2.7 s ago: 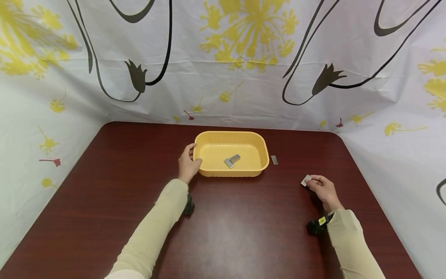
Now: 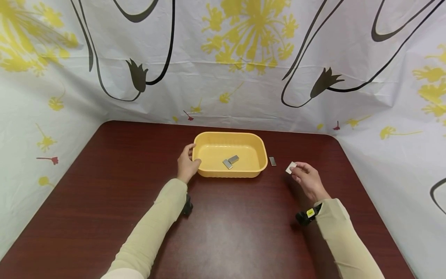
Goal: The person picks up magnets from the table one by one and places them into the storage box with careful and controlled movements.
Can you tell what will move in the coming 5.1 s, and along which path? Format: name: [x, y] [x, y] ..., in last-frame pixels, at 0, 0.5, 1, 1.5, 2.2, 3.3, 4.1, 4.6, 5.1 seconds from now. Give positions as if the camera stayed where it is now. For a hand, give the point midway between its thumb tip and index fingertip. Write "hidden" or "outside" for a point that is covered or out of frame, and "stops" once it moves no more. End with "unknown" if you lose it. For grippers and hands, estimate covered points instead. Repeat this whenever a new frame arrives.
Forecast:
small silver rectangular magnet: [291, 167] [280, 164] [267, 160] [256, 156] [240, 152] [217, 152] [215, 154] [212, 160] [212, 160]
right hand: [296, 167] [286, 162] [271, 158] [260, 153] [244, 150] [221, 150] [219, 155] [219, 154] [221, 150]

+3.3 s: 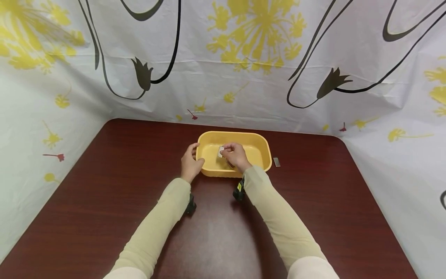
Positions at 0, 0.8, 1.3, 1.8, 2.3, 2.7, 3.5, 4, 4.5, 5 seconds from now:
small silver rectangular magnet: [221, 152] [219, 154] [216, 160] stops
right hand: [225, 150] [223, 155] [223, 154] [225, 150] [231, 145] [252, 145] [287, 152] [284, 159] [282, 162] [281, 162]

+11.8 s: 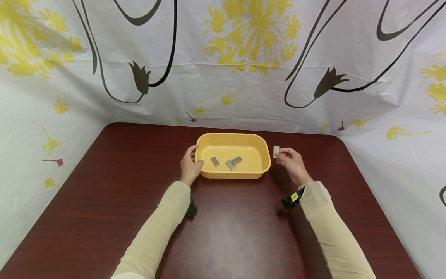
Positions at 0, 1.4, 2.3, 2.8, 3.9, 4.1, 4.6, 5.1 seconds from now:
small silver rectangular magnet: [276, 152] [263, 150] [256, 149] [251, 146] [249, 144] [247, 144] [246, 147] [246, 148]
right hand: [280, 153] [267, 151] [260, 150] [256, 147] [252, 145] [252, 145] [251, 148] [251, 149]

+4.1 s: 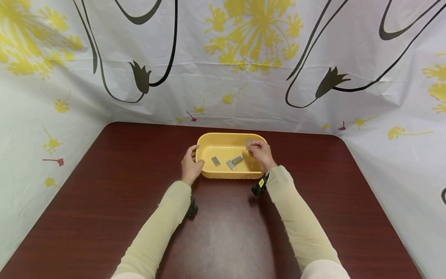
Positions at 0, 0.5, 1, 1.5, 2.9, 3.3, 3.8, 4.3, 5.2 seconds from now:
small silver rectangular magnet: [248, 144] [247, 147] [247, 148] [241, 156] stops

